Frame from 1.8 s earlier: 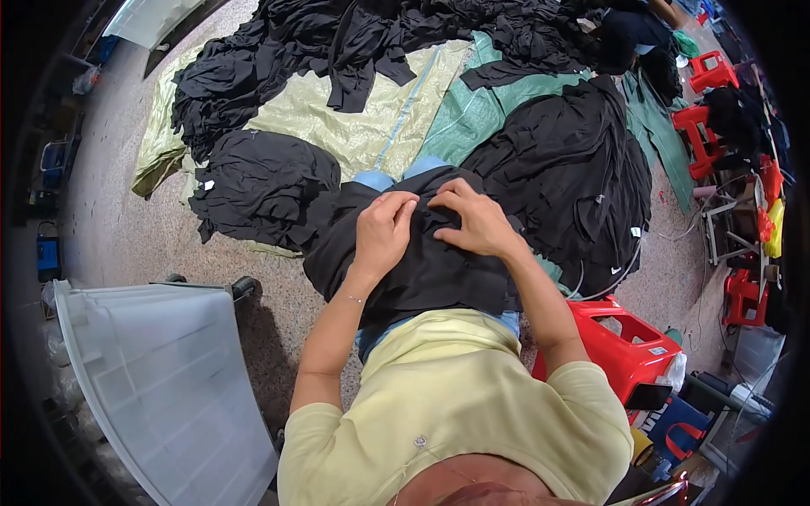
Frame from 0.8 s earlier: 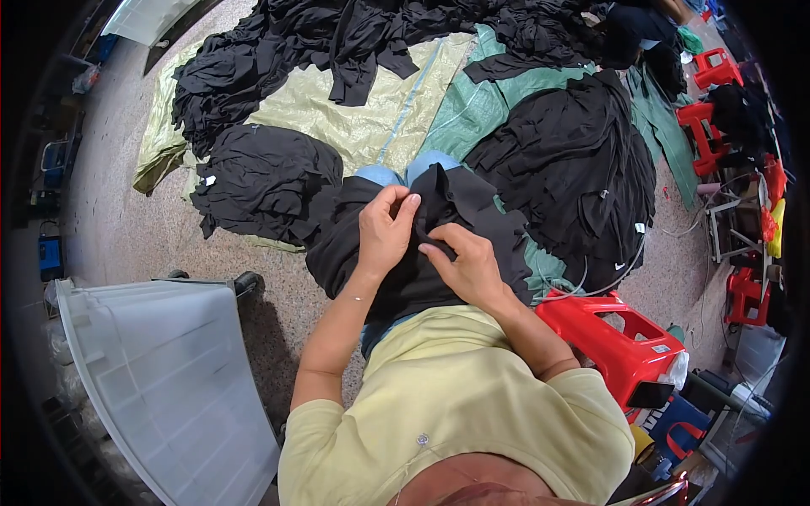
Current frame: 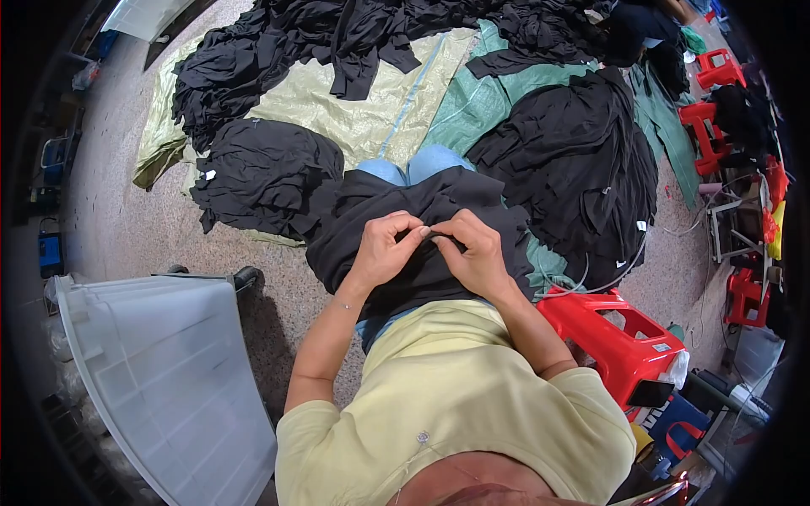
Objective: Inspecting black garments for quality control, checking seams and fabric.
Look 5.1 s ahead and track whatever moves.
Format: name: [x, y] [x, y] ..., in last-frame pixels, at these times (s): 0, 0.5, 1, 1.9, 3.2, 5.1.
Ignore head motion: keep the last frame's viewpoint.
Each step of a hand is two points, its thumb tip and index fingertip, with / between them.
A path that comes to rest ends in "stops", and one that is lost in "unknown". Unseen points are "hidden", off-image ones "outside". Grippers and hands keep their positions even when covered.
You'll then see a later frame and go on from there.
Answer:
black garment: [423, 243] [422, 244] [420, 243] [425, 240] [422, 239] [458, 243]
left hand: [425, 231]/[421, 231] [421, 241]/[418, 236] [416, 228]/[417, 242] [433, 227]/[431, 233] [432, 251]/[428, 252] [424, 224]/[415, 234]
right hand: [441, 238]/[440, 229] [439, 237]/[438, 231] [432, 249]/[432, 246] [446, 260]/[452, 253] [447, 249]/[446, 242] [429, 257]/[430, 251]

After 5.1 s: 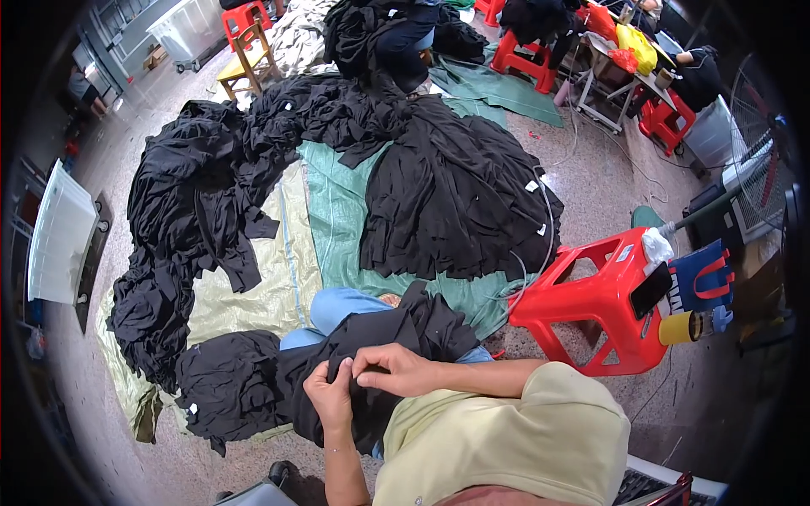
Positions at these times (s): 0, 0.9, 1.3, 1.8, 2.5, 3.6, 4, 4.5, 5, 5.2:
black garment: [377, 354] [372, 352] [372, 353] [352, 368] [351, 377] hidden hidden hidden hidden hidden
black garment: hidden hidden hidden hidden hidden [367, 371] [379, 361] [362, 347] [350, 358] [353, 359]
left hand: [347, 359]/[346, 370] [353, 375]/[353, 382] [362, 385]/[355, 391] [369, 383]/[363, 388] [403, 402]/[333, 350] [311, 392]/[310, 389] [353, 382]/[353, 379] [344, 336]/[349, 331] [329, 341]/[334, 342] [350, 356]/[350, 361]
right hand: [360, 383]/[358, 378] [367, 379]/[364, 372] [369, 385]/[365, 379] [376, 373]/[377, 371] [410, 381]/[397, 369] [387, 294]/[378, 278] [431, 300]/[424, 291] [342, 273]/[331, 261] [364, 360]/[361, 351] [374, 349]/[366, 344]

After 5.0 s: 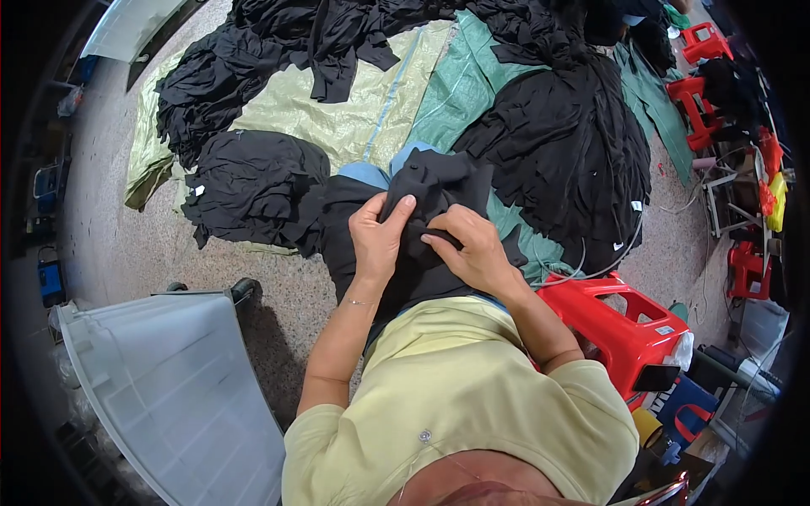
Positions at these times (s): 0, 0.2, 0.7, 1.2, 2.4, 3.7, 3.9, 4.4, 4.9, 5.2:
left hand: [408, 197]/[411, 201] [416, 225]/[411, 230] [421, 232]/[417, 242] [422, 243]/[407, 254] [420, 260]/[405, 265] [420, 230]/[410, 239] [416, 231]/[414, 237] [402, 232]/[401, 228] [399, 248]/[396, 256] [406, 242]/[405, 252]
right hand: [431, 238]/[437, 229] [449, 235]/[447, 226] [439, 245]/[440, 235] [438, 254]/[435, 243] [435, 255]/[437, 250] [454, 257]/[456, 249] [450, 265]/[455, 254] [429, 270]/[432, 259] [422, 266]/[423, 255] [423, 262]/[423, 252]

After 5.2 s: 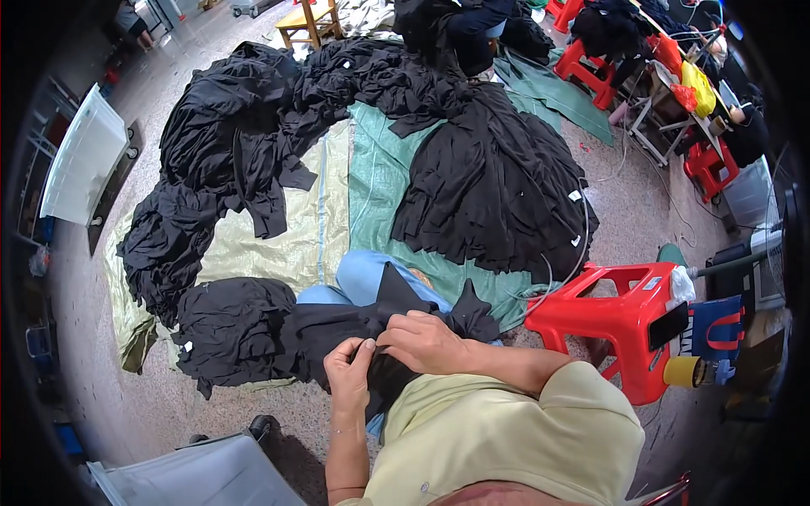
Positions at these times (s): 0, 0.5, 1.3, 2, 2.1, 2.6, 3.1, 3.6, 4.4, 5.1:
left hand: [371, 340]/[373, 348] [372, 349]/[373, 357] [384, 350]/[388, 358] [378, 355]/[383, 362] [377, 353]/[383, 359] [378, 350]/[386, 357] [387, 356]/[384, 355] [384, 357]/[380, 355] [368, 338]/[389, 352] [330, 325]/[341, 328]
right hand: [389, 351]/[383, 343] [389, 356]/[383, 349] [398, 358]/[392, 351] [398, 355]/[393, 347] [398, 354]/[392, 346] [398, 357]/[390, 350] [399, 356]/[391, 352] [390, 346]/[391, 343] [397, 372]/[394, 368] [403, 372]/[383, 336]

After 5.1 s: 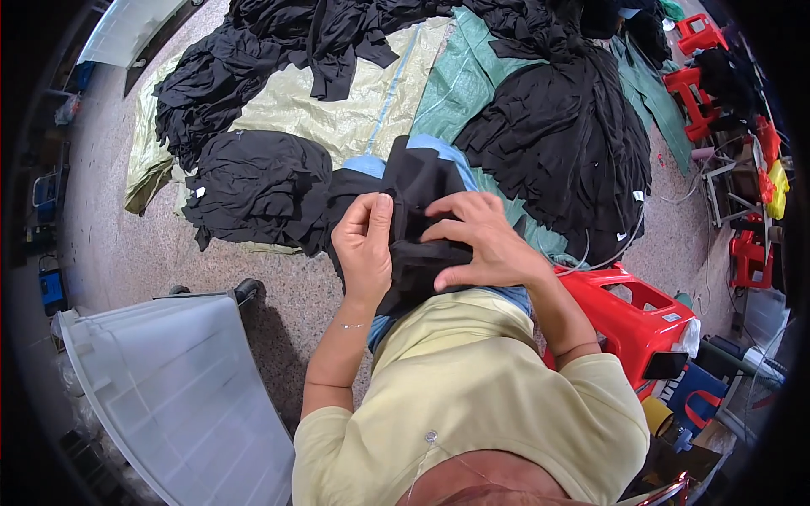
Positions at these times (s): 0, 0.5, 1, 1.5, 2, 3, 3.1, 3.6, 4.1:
black garment: [413, 225] [416, 224] [418, 230] [417, 233] [415, 234] [417, 236] [417, 235] [414, 237] [531, 267]
left hand: [385, 198]/[395, 206] [400, 202]/[398, 201] [404, 199]/[396, 200] [393, 200]/[396, 205] [420, 225]/[418, 230] [427, 253]/[424, 246] [425, 248]/[425, 246] [425, 241]/[425, 243] [454, 313]/[457, 239]
right hand: [440, 280]/[433, 232] [419, 277]/[416, 250] [440, 249]/[440, 233] [439, 248]/[437, 239] [435, 248]/[437, 240] [441, 249]/[437, 238] [439, 246]/[437, 235] [432, 231]/[430, 233] [673, 264]/[665, 243]

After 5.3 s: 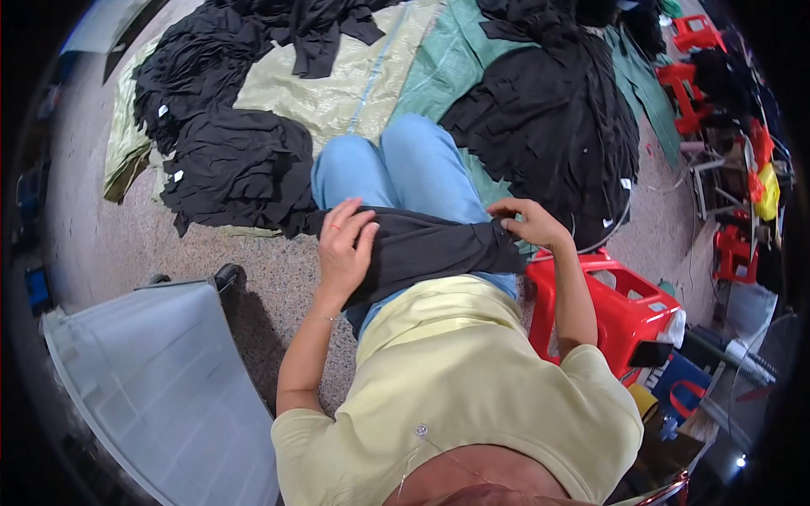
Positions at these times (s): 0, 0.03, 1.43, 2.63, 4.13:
black garment: [424, 249] [427, 250] [449, 225] [411, 208] [410, 206]
left hand: [371, 223]/[366, 214] [384, 228]/[380, 218] [380, 201]/[369, 182] [372, 163]/[372, 155] [410, 204]/[413, 211]
right hand: [503, 219]/[492, 205] [505, 228]/[492, 211] [548, 159]/[557, 157] [441, 212]/[454, 201] [432, 221]/[428, 210]

